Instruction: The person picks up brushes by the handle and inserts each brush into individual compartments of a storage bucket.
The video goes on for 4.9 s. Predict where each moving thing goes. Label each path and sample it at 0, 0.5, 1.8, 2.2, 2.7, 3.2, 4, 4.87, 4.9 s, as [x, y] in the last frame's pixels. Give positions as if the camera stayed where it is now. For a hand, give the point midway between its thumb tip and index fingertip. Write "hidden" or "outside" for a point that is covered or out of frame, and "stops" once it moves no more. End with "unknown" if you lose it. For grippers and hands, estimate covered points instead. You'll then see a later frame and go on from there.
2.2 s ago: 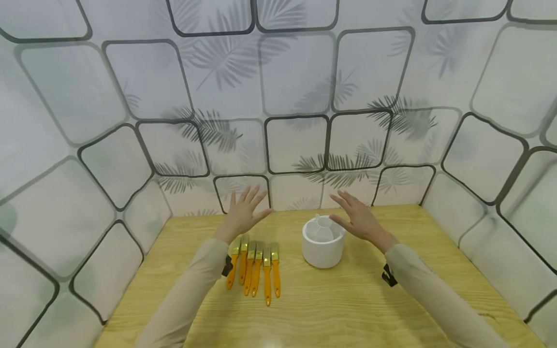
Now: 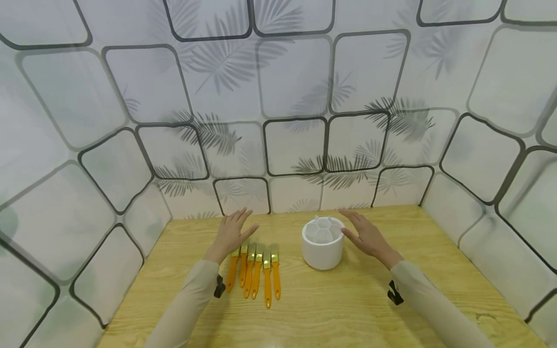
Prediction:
left hand: [254, 218] [252, 221] [245, 226] [245, 226] [243, 228] [241, 231] [238, 239] [236, 249] [236, 250]
right hand: [340, 220] [343, 224] [347, 226] [349, 227] [349, 229] [348, 231] stops

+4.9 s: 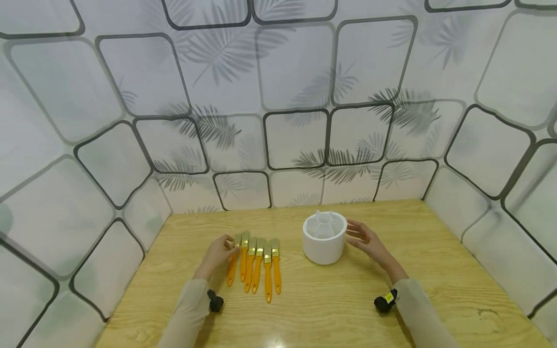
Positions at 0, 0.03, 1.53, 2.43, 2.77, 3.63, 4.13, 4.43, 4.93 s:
left hand: [237, 245] [237, 245] [235, 252] [234, 254] [234, 256] [235, 260] [234, 259] [233, 257] [231, 254]
right hand: [348, 229] [348, 229] [344, 236] stops

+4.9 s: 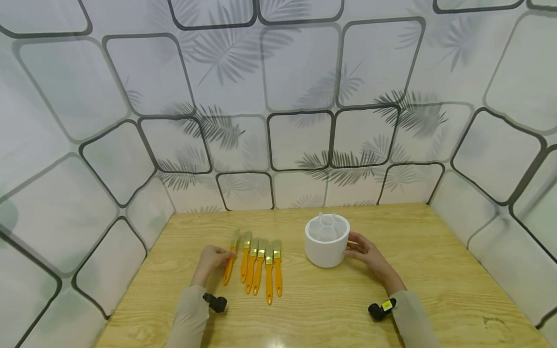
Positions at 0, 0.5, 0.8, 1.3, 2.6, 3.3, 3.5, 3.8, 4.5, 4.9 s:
orange-handled paintbrush: [231, 256] [232, 254] [235, 252] [238, 249] [246, 239] [254, 236] [257, 235] [260, 233] [266, 230] [271, 229]
left hand: [233, 255] [233, 249] [235, 246] [238, 243] [247, 237] [254, 235] [258, 234] [261, 233] [266, 231] [272, 229]

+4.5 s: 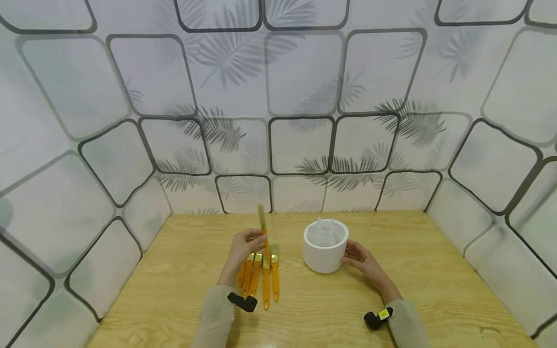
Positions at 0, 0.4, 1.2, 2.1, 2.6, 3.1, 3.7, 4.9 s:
orange-handled paintbrush: [265, 234] [270, 232] [281, 226] [289, 218] [291, 215] [294, 212] [299, 212] [309, 220]
left hand: [265, 235] [270, 233] [282, 227] [290, 222] [292, 218] [294, 215] [300, 216] [309, 222]

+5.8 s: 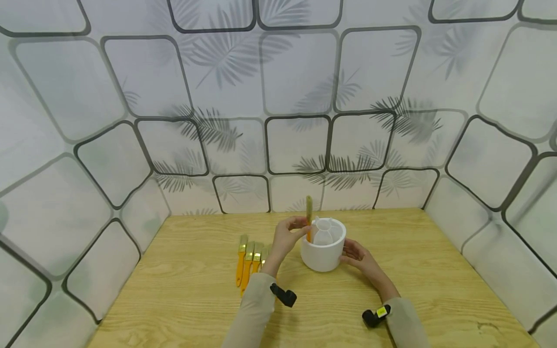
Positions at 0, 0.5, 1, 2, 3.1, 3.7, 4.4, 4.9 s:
left hand: [309, 223] [306, 221] [304, 221] [293, 225] [277, 231] [269, 235] [259, 239] [255, 241]

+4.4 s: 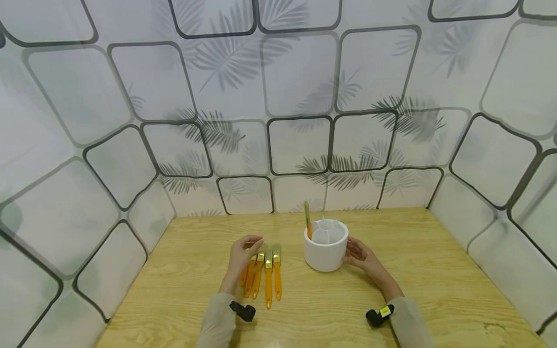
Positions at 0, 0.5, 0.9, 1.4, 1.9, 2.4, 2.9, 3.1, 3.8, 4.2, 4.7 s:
left hand: [262, 239] [259, 241] [254, 242] [252, 245] [249, 249] [246, 252] [246, 255] stops

